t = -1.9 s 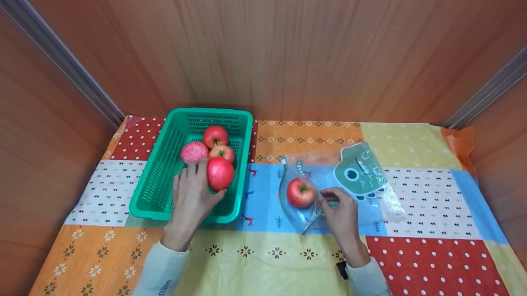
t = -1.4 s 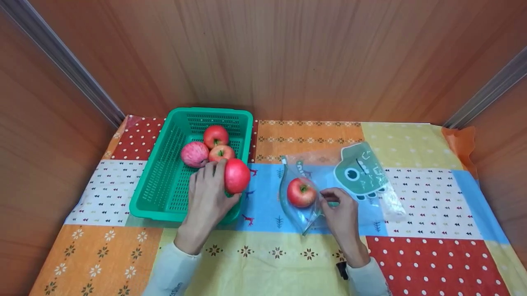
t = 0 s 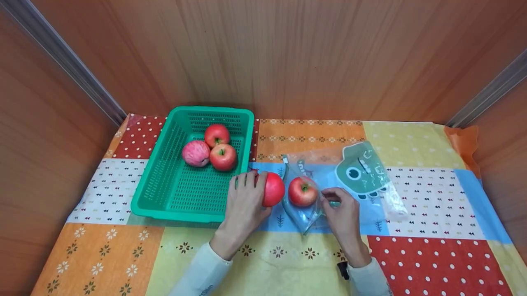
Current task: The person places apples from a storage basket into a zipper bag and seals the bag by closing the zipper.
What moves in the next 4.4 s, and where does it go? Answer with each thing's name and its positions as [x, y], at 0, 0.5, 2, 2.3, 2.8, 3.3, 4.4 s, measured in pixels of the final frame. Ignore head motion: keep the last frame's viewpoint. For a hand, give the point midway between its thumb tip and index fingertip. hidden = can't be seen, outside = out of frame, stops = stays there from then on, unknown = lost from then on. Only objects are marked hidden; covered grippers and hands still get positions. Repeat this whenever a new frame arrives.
deep red apple: [271, 189] [279, 197] [291, 198] [293, 198] [295, 198] [298, 198] [307, 197]
red apple: [302, 192] [302, 192] [309, 188] [311, 187] [314, 185] [317, 182] [324, 177]
left hand: [265, 190] [273, 199] [285, 199] [287, 199] [288, 200] [291, 201] [302, 199]

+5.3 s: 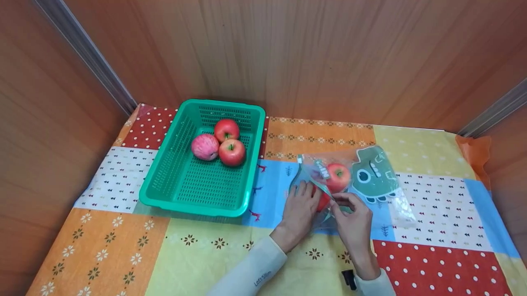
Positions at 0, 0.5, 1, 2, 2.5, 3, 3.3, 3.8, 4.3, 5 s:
left hand: [316, 200] [312, 199] [319, 202] [312, 204] [303, 198] [282, 183] [268, 177] [252, 174] [238, 169] [223, 162]

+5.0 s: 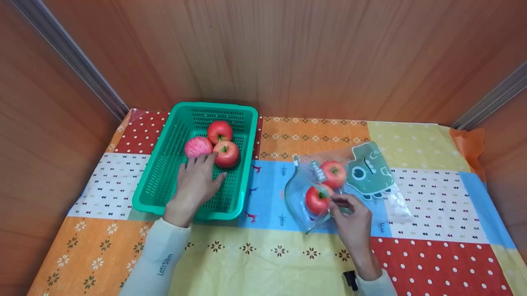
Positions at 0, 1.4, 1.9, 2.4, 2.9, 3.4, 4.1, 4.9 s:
left hand: [216, 164] [221, 155] [222, 155] [224, 153] [223, 152] [223, 152] [223, 161] [223, 158]

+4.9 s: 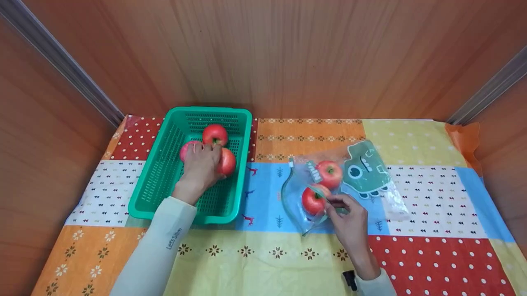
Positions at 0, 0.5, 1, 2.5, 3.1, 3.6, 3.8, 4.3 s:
red-yellow apple: [222, 162] [222, 163] [221, 163] [269, 190] [285, 202] [294, 205] stops
left hand: [219, 161] [217, 161] [215, 162] [265, 191] [280, 203] [289, 206] stops

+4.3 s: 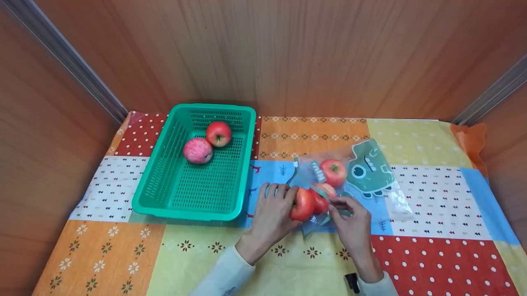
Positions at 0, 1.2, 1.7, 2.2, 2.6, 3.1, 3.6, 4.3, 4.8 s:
deep red apple: [323, 198] [328, 196] [333, 194] [338, 192] stops
red-yellow apple: [301, 204] [302, 204] [306, 203] [312, 204] [315, 204] [316, 203] stops
red apple: [333, 173] [335, 169] [336, 169] [338, 167] stops
left hand: [297, 204] [299, 205] [303, 203] [308, 205] [312, 204] [313, 204] [305, 206] [285, 195] [260, 181]

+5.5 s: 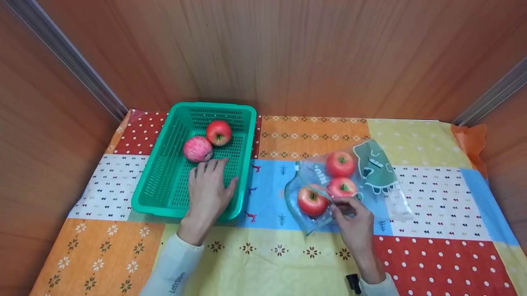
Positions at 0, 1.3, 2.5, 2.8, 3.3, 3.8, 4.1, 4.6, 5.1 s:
pink streaked apple: [198, 150] [198, 150] [198, 150] [199, 149] [199, 148] [200, 150] [204, 153] [207, 154] [211, 158]
left hand: [229, 169] [196, 158] [191, 156] [192, 155] [192, 152] [195, 149] [196, 153] [201, 155] [207, 154]

